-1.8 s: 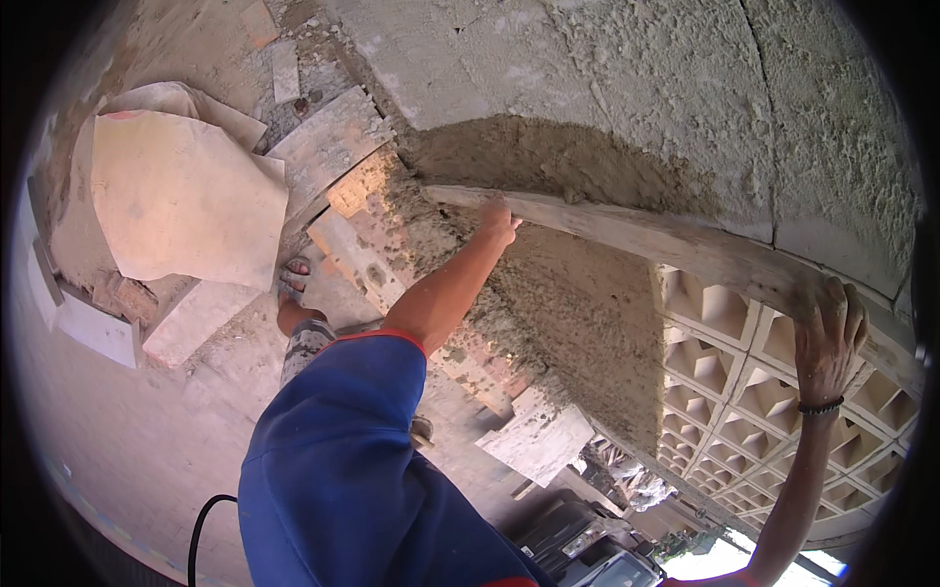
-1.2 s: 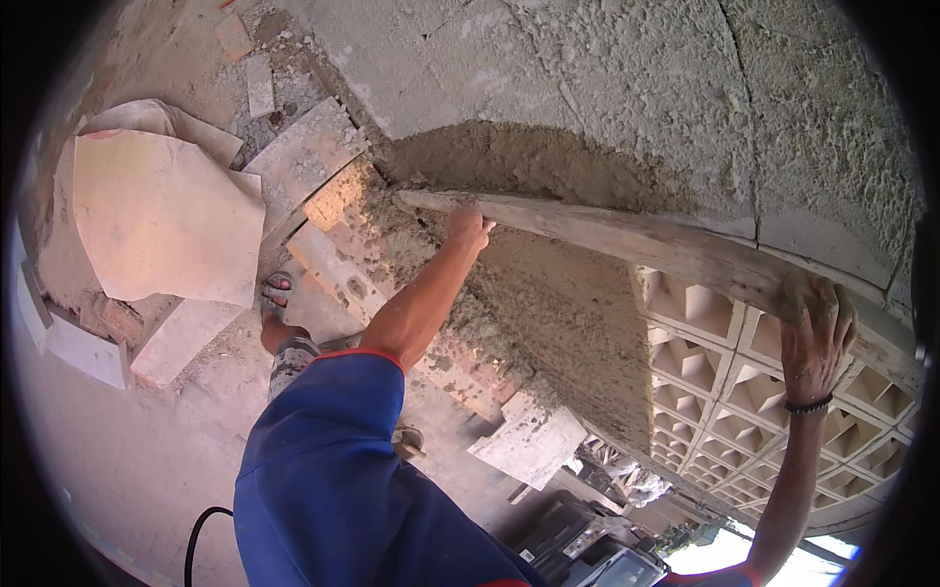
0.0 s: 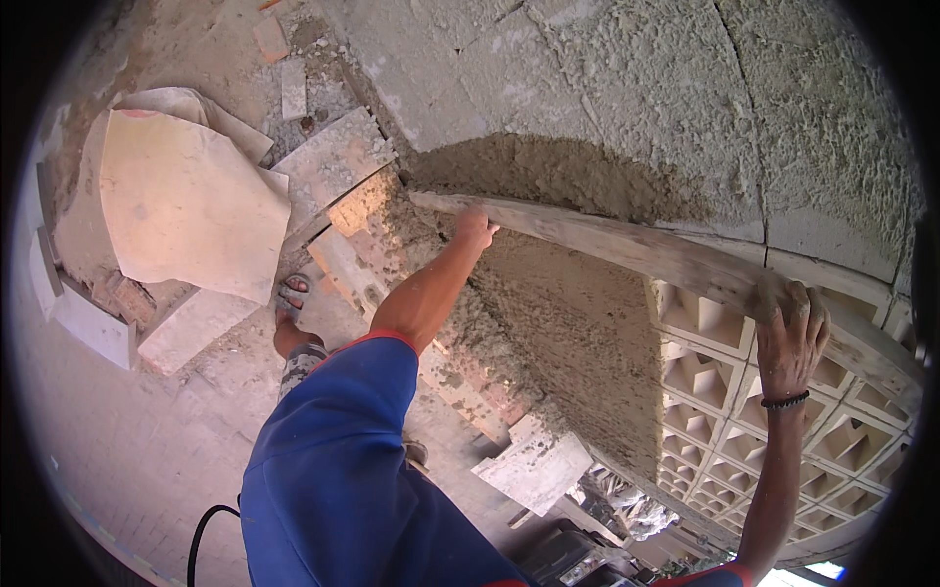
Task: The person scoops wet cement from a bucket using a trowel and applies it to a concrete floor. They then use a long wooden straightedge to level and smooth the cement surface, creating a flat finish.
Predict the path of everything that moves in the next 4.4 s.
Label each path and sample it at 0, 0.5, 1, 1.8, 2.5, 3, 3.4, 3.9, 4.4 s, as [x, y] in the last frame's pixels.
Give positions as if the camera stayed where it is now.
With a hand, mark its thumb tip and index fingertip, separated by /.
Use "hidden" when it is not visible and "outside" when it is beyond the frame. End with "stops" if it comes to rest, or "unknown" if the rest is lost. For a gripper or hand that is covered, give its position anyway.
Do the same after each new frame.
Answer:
long wooden straightedge: [639, 248] [653, 250] [645, 260] [636, 257] [666, 258] [673, 269] [665, 264] [670, 258] [690, 260]
left hand: [474, 198]/[473, 207] [502, 193]/[500, 203] [503, 204]/[497, 209] [486, 208]/[489, 212] [507, 192]/[506, 198] [523, 188]/[514, 188] [489, 183]/[481, 186] [495, 175]/[483, 176] [517, 155]/[495, 155]
right hand: [773, 314]/[773, 280] [828, 358]/[838, 324] [808, 361]/[813, 332] [787, 351]/[787, 317] [820, 366]/[828, 336] [821, 395]/[833, 367] [791, 361]/[797, 331] [804, 378]/[813, 349] [815, 396]/[831, 364]

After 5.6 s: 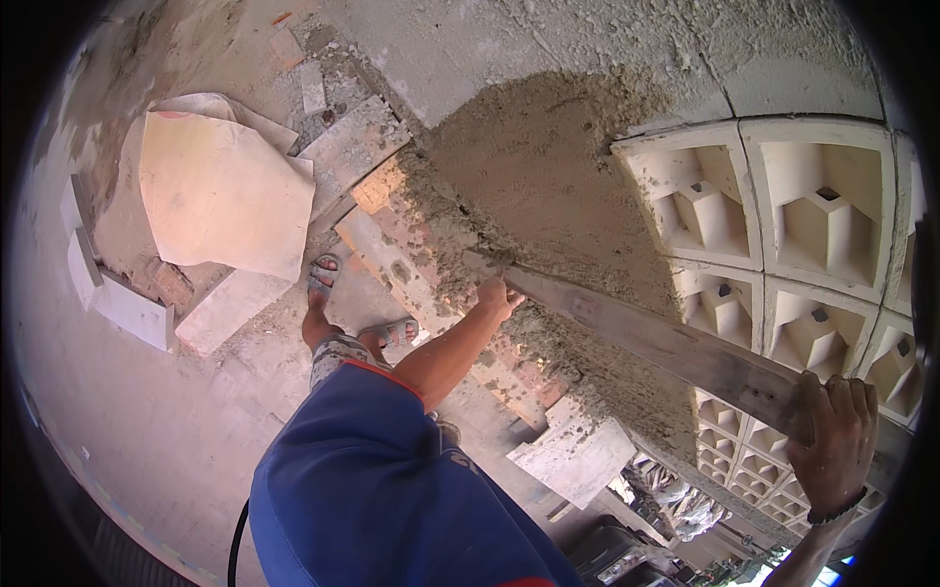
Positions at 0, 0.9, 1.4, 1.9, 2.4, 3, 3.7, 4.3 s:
long wooden straightedge: [661, 342] [585, 361] [555, 348] [553, 355] stops
left hand: [503, 272]/[503, 275] [435, 267]/[431, 270] [428, 172]/[421, 172] [431, 167]/[429, 167] [434, 166]/[429, 165] [425, 159]/[424, 156] [424, 166]/[417, 162] [434, 169]/[429, 166]
right hand: [813, 432]/[821, 377] [714, 433]/[714, 397] [697, 421]/[698, 392] [701, 419]/[701, 389] [700, 421]/[700, 391] [695, 423]/[696, 392] [705, 425]/[705, 392] [713, 427]/[713, 391]

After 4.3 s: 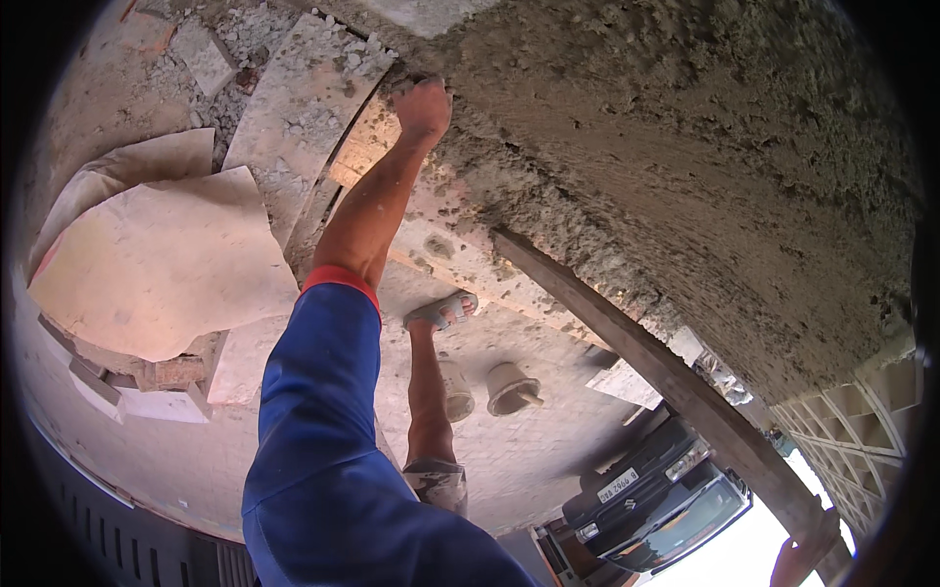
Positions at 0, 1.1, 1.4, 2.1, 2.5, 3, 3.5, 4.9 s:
right hand: [805, 516]/[820, 481] [791, 540]/[811, 521] [755, 569]/[774, 562] [597, 337]/[532, 303] [608, 256]/[566, 203] [631, 94]/[567, 28] [713, 122]/[651, 57] [762, 164]/[695, 102]

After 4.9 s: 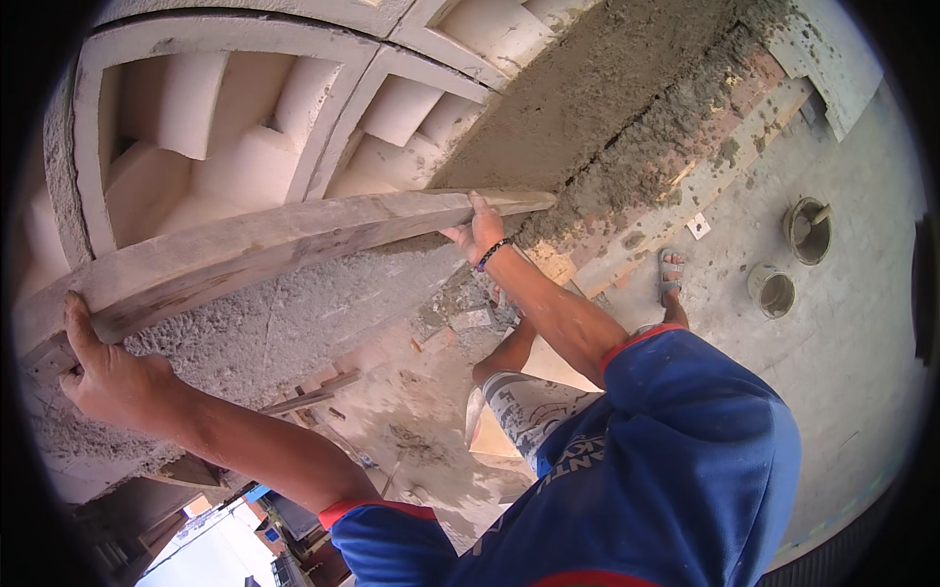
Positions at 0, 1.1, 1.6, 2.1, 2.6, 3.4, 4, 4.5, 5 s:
long wooden straightedge: [286, 238] [299, 198] [306, 186] [323, 139] [332, 108] [353, 40] outside outside outside
left hand: [70, 287]/[82, 324] [49, 231]/[58, 272] [64, 205]/[67, 253] [60, 137]/[67, 207] unknown
right hand: [467, 192]/[469, 198] [486, 171]/[477, 179] [495, 164]/[504, 178] [513, 140]/[519, 156] [530, 128]/[522, 140] [546, 99]/[532, 109] [560, 71]/[545, 80] [616, 13]/[596, 18] [685, 87]/[658, 72]

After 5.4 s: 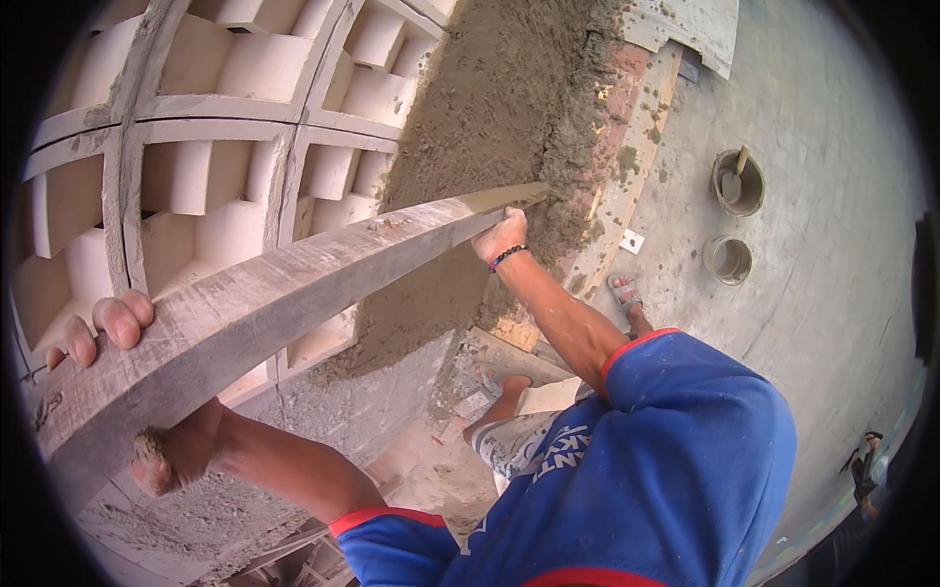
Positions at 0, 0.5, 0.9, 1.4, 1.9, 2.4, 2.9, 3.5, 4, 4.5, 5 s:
long wooden straightedge: [308, 282] [356, 391] [352, 406] [387, 464] [342, 467] [298, 407] [287, 379] [299, 374] [300, 369] [299, 360] [307, 330]
left hand: [172, 492]/[60, 359] [235, 548]/[125, 467] [239, 478]/[214, 480] [310, 507]/[277, 537] [241, 536]/[250, 549] [202, 452]/[196, 475] [178, 419]/[170, 443] [196, 405]/[180, 447] [200, 399]/[180, 443] [183, 396]/[170, 430] [184, 364]/[174, 414]
right hand: [507, 205]/[486, 193] [494, 254]/[472, 261] [488, 299]/[477, 315] [502, 313]/[501, 327] [433, 355]/[429, 365] [409, 328]/[405, 337] [403, 310]/[402, 317] [399, 315]/[407, 318] [412, 304]/[416, 308] [407, 297]/[411, 302] [419, 263]/[423, 271]

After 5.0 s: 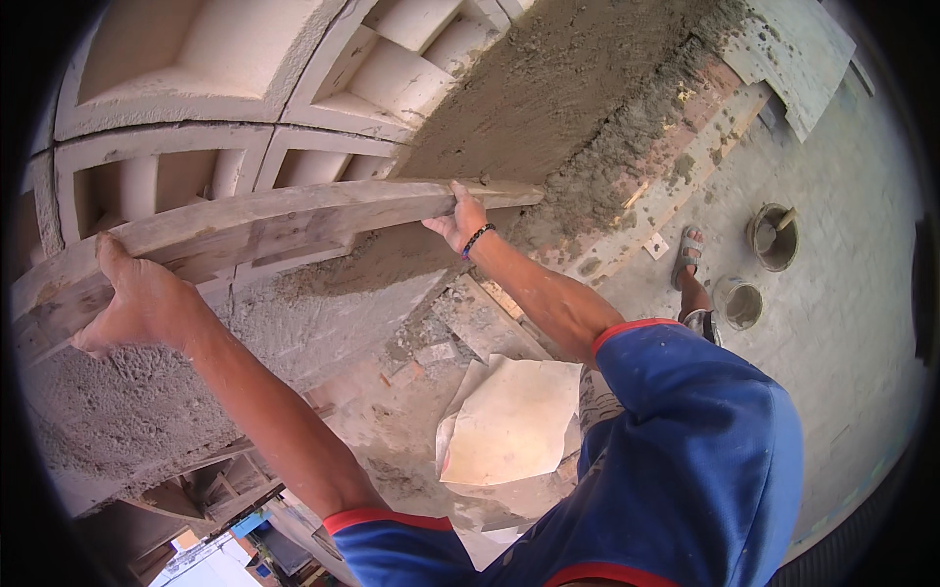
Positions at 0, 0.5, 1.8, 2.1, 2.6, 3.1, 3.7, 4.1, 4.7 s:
long wooden straightedge: [294, 219] [318, 167] [340, 97] [341, 93] [350, 70] [359, 43] [386, 32] outside outside
left hand: [110, 228]/[85, 302] [99, 137]/[56, 220] unknown
right hand: [450, 183]/[447, 194] [471, 156]/[468, 174] [500, 133]/[498, 153] [501, 131]/[493, 148] [511, 124]/[501, 140] [522, 111]/[513, 130] [532, 105]/[522, 125] [546, 87]/[538, 110] [564, 78]/[560, 102]

